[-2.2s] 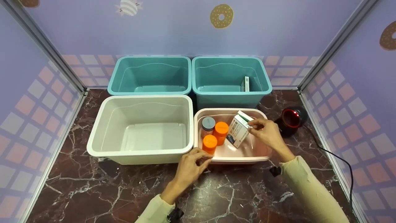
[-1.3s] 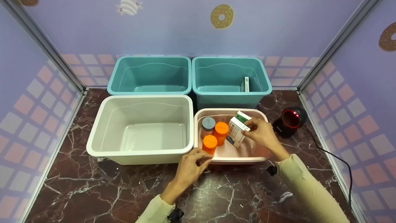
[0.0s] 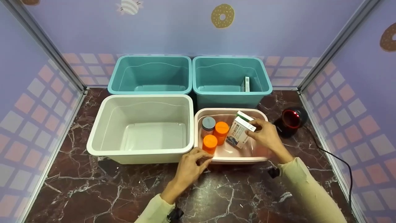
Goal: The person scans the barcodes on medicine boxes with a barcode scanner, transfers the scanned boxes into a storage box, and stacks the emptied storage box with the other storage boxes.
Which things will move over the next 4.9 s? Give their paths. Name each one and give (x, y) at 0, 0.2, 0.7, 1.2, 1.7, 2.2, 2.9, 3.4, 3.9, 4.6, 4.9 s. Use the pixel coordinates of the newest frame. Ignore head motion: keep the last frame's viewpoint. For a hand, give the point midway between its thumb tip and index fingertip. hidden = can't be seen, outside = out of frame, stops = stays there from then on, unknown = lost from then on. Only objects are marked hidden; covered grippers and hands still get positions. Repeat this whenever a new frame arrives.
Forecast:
white and blue medicine box: (239, 133) (241, 132) (246, 128) (251, 126) (259, 124) (270, 119) (284, 116) (290, 117) (291, 120) (289, 127) (288, 129)
right hand: (245, 127) (247, 125) (253, 123) (261, 121) (268, 119) (280, 114) (294, 112) (300, 113) (302, 117) (298, 123) (296, 125)

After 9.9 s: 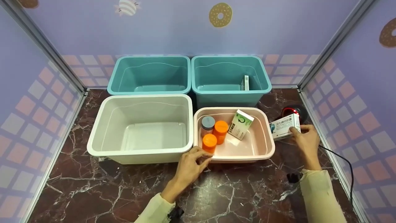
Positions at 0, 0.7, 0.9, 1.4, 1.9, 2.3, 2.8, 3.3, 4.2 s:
white and blue medicine box: (285, 126) (288, 118) (288, 115) (289, 109) (288, 102) (285, 98) (283, 92) (281, 86) (274, 77)
right hand: (293, 125) (298, 116) (298, 114) (298, 108) (298, 101) (295, 97) (292, 91) (291, 85) (284, 75)

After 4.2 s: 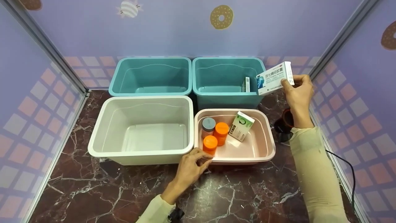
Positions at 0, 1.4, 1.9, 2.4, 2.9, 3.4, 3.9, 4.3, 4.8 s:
white and blue medicine box: (275, 79) (261, 77) (257, 78) (253, 80) (252, 81) (246, 85) (221, 91) stops
right hand: (285, 77) (269, 74) (264, 76) (259, 78) (256, 79) (254, 79) (256, 80) (256, 82) (257, 86)

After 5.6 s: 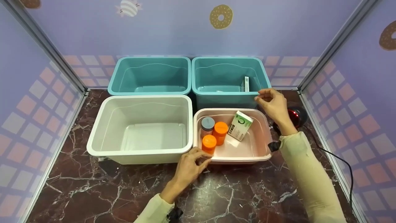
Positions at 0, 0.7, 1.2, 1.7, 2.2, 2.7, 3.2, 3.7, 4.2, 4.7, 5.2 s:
white and green medicine box: (240, 126) (240, 126) (240, 126) (240, 126) (240, 126) (240, 125) (239, 127) (239, 127) (241, 125) (243, 123) (247, 121)
right hand: (255, 93) (253, 102) (254, 109) (252, 115) (251, 115) (248, 117) (243, 120) (243, 122) (246, 120) (249, 118) (255, 117)

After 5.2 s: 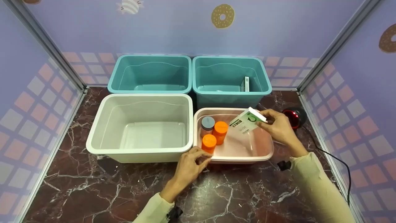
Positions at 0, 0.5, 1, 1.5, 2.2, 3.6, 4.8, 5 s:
white and green medicine box: (247, 121) (254, 118) (260, 114) (268, 112) (278, 110) (285, 114) (282, 119) (282, 122)
right hand: (256, 118) (262, 115) (270, 112) (278, 110) (288, 108) (294, 112) (288, 115) (287, 117)

